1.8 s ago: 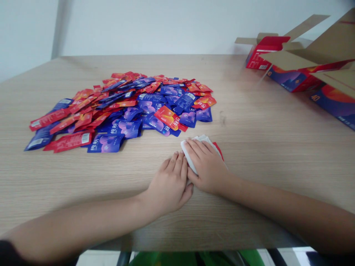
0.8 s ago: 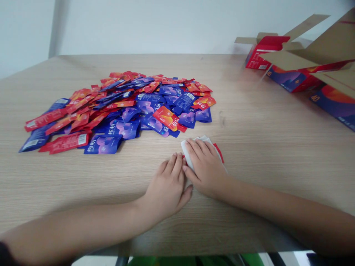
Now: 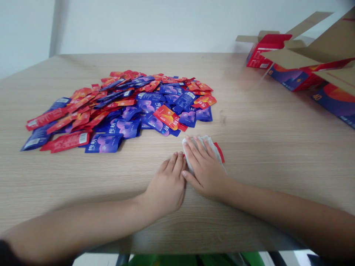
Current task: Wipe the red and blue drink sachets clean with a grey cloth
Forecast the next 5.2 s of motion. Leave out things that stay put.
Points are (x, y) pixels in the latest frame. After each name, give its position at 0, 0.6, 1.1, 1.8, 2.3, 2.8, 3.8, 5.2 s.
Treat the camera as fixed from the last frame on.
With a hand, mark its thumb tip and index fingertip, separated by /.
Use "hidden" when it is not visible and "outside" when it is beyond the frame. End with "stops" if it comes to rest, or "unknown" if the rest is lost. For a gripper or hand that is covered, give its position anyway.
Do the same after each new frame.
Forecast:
left hand: (182, 182)/(185, 161) (183, 181)/(185, 162) (183, 182)/(185, 163) (183, 179)/(185, 164) (183, 179)/(184, 163) (184, 179)/(185, 164) (183, 179)/(187, 159) (185, 180)/(195, 161)
right hand: (182, 172)/(184, 146) (182, 171)/(183, 148) (186, 170)/(183, 150) (186, 169)/(182, 151) (186, 170)/(182, 151) (185, 172)/(181, 152) (186, 172)/(181, 149) (217, 146)/(209, 139)

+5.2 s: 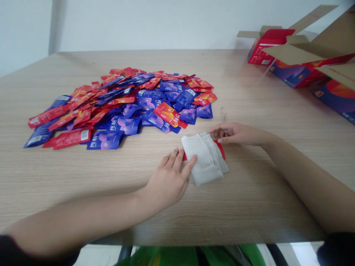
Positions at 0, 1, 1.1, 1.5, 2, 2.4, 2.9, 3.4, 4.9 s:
left hand: (185, 176)/(195, 157) (184, 176)/(194, 156) (184, 176)/(194, 156) (184, 176)/(195, 156) (185, 176)/(195, 156) (184, 176)/(195, 156) (184, 177)/(195, 156) (185, 176)/(195, 156) (186, 176)/(186, 156)
right hand: (217, 142)/(209, 136) (215, 142)/(208, 137) (215, 142)/(208, 137) (215, 148)/(207, 135) (221, 155)/(205, 135) (218, 154)/(203, 136) (218, 148)/(205, 135) (217, 141)/(208, 134) (188, 181)/(183, 148)

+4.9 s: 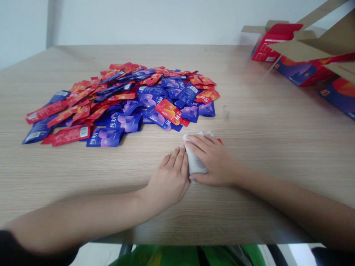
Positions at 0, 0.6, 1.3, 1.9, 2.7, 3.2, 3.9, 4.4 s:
grey cloth: (202, 154) (203, 154) (202, 154) (203, 155) (215, 153) (216, 152) (202, 154) (201, 153)
right hand: (190, 180)/(184, 147) (190, 177)/(184, 147) (190, 179)/(184, 148) (190, 181)/(183, 150) (202, 169)/(201, 140) (205, 167)/(202, 138) (188, 178)/(184, 144) (188, 174)/(186, 141)

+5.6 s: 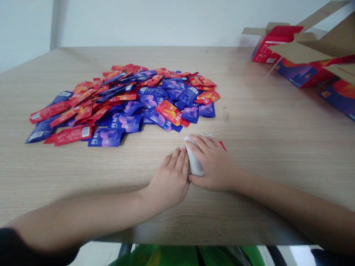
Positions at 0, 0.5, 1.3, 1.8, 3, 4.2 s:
grey cloth: (203, 155) (221, 148) (243, 149) (285, 141) (270, 149) (328, 153)
right hand: (188, 177)/(186, 145) (216, 161)/(208, 134) (240, 155)/(253, 151) (283, 144)/(287, 140) (290, 154)/(291, 155) outside/(349, 116)

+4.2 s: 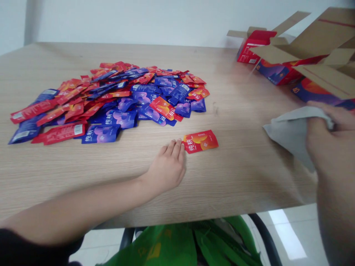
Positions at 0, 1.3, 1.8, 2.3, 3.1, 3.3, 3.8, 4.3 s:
grey cloth: (294, 135) (273, 150) (318, 141) (290, 128) (282, 151) (277, 150) (250, 140) (248, 139)
left hand: (182, 165)/(183, 147) (237, 133)/(248, 134) (272, 100)/(271, 101) (243, 121)/(247, 125) (240, 169)/(246, 165) stops
right hand: (313, 118)/(307, 105) (275, 174)/(265, 165) unknown

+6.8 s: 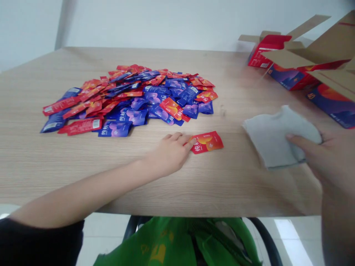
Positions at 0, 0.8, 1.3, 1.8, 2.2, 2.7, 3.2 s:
grey cloth: (249, 147) (198, 147) (200, 147) (206, 147) (214, 143) (209, 147) (218, 145)
left hand: (188, 153)/(196, 142) (189, 166)/(189, 155) (188, 169)/(189, 153) (188, 165)/(188, 149) unknown

